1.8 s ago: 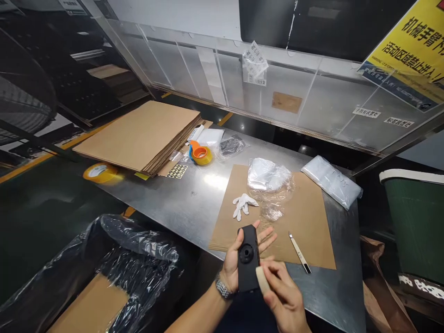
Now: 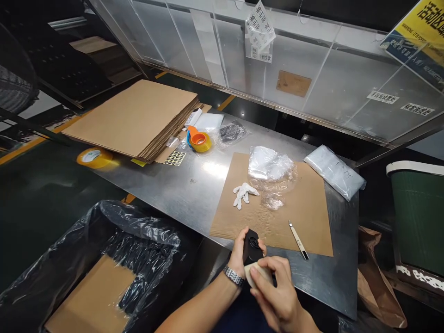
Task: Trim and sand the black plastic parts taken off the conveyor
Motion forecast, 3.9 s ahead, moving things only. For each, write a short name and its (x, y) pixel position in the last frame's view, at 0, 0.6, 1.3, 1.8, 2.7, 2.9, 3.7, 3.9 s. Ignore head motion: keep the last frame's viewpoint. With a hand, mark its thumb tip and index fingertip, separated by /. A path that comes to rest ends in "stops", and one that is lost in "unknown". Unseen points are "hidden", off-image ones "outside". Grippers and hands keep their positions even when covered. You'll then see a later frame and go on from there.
black rectangular plastic part: (252, 252) (253, 247) (260, 263) (261, 270) (268, 273) (270, 274) (261, 288) (260, 293)
beige wedge-shaped sanding pad: (255, 275) (273, 231) (276, 235) stops
left hand: (252, 227)/(258, 238) (252, 229)/(256, 217) (265, 249)/(274, 240) (265, 257)/(273, 244) (273, 260)/(281, 252) (276, 261)/(284, 254) (264, 253)/(281, 258) (264, 255)/(282, 274)
right hand: (262, 290)/(253, 272) (273, 233)/(271, 225) (273, 259)/(267, 242) (274, 265)/(267, 250) (279, 272)/(273, 256) (281, 272)/(272, 250) (283, 271)/(278, 256) (286, 266)/(270, 250)

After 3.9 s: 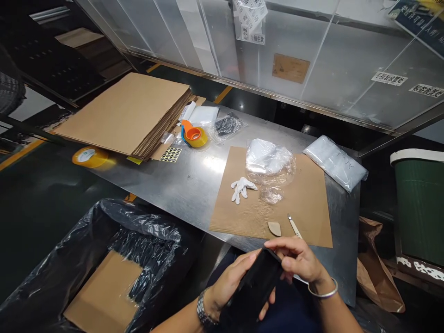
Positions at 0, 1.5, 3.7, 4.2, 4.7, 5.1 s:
black rectangular plastic part: (253, 290) (265, 303) (263, 302) (263, 285) (263, 282) (263, 281)
right hand: (280, 263)/(265, 246) (278, 311)/(259, 292) (276, 266)/(269, 270) (278, 281)/(271, 268) (280, 276)/(276, 276) (281, 276)/(276, 280)

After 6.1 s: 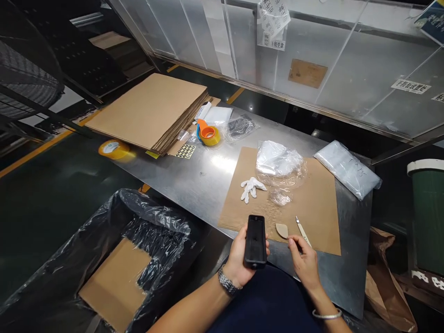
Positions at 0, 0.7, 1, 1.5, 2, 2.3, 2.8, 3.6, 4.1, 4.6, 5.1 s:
black rectangular plastic part: (256, 241) (249, 241) (247, 239) (243, 239) (242, 240) (243, 241) (243, 242) (246, 242) (248, 243) (248, 242) (247, 239)
cream utility knife: (305, 235) (304, 239) (283, 282) (280, 282) (280, 283) (281, 282) (281, 285) (281, 283) (280, 282) (280, 282) (284, 284)
left hand: (251, 224)/(263, 231) (241, 220)/(258, 226) (236, 219)/(255, 223) (231, 220)/(252, 221) (230, 221)/(250, 221) (232, 221)/(252, 222) (230, 223)/(250, 223) (237, 220)/(254, 227) (241, 220)/(257, 231) (241, 218)/(258, 230) (238, 217)/(255, 226)
right hand: (291, 239)/(288, 238) (301, 243)/(297, 231) (288, 288)/(278, 266) (283, 290)/(276, 266) (283, 290)/(277, 268) (283, 290)/(278, 268) (284, 292)/(278, 270) (284, 289)/(278, 266) (284, 280)/(292, 297) (282, 280)/(290, 294) (280, 268)/(279, 293)

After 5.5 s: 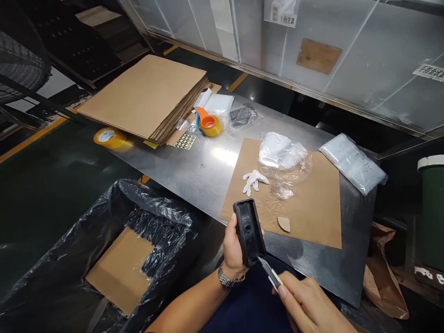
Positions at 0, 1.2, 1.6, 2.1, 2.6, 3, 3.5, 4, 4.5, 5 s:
black rectangular plastic part: (249, 232) (239, 231) (234, 231) (222, 233) (217, 233) (229, 227) (249, 231) (256, 244) (265, 260) (269, 265)
cream utility knife: (276, 282) (266, 287) (268, 282) (264, 284) (260, 281) (269, 267) (312, 230) (306, 236) stops
left hand: (236, 213)/(257, 219) (224, 218)/(242, 211) (216, 222)/(234, 206) (201, 233)/(220, 213) (191, 241)/(212, 213) (208, 219)/(233, 212) (241, 212)/(258, 218) unknown
right hand: (278, 289)/(281, 308) (263, 285)/(264, 312) (268, 286)/(268, 307) (278, 285)/(267, 275) (277, 288)/(265, 274) (285, 280)/(274, 260) (308, 231)/(311, 234) (267, 265)/(261, 251) (256, 267)/(251, 265) (281, 221)/(273, 221)

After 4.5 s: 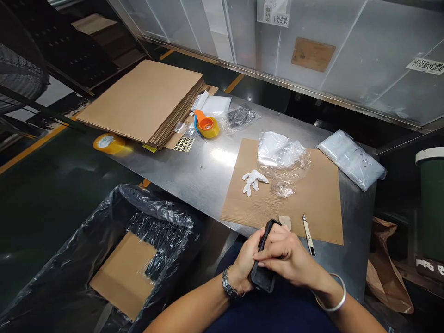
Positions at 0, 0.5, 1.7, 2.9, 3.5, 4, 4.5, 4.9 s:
black rectangular plastic part: (266, 257) (269, 262) (262, 258) (250, 234) (261, 203) stops
small clear plastic bag: hidden hidden hidden hidden hidden (288, 160) (273, 186) (259, 206)
left hand: (268, 228)/(274, 236) (267, 230)/(283, 255) (259, 229)/(275, 246) (250, 213)/(260, 221) (260, 199)/(258, 193) (255, 197)/(254, 191) (266, 182)/(269, 181) (252, 196)/(256, 196)
right hand: (257, 264)/(252, 263) (280, 218)/(273, 218) (280, 226)/(276, 233) (253, 233)/(260, 206) (290, 175)/(290, 173) (284, 157)/(286, 158) (263, 196)/(258, 194) (277, 200)/(273, 204)

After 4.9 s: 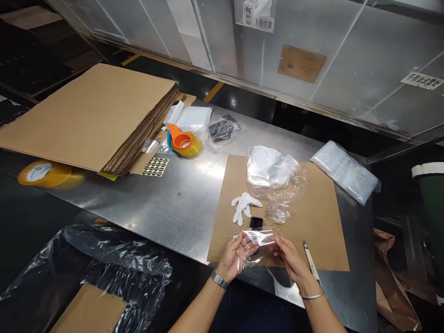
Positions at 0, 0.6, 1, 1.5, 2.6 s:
black rectangular plastic part: (256, 231) (256, 231) (256, 231) (254, 237) (247, 243)
small clear plastic bag: (255, 246) (253, 283) (249, 275) (215, 221) (245, 241)
left hand: (245, 234)/(250, 231) (249, 295)/(247, 303) (236, 284)/(238, 276) (210, 237)/(216, 228) (241, 257)/(245, 254)
right hand: (276, 237)/(271, 240) (244, 301)/(247, 313) (244, 290)/(243, 300) (257, 244)/(259, 246) (252, 256)/(253, 246)

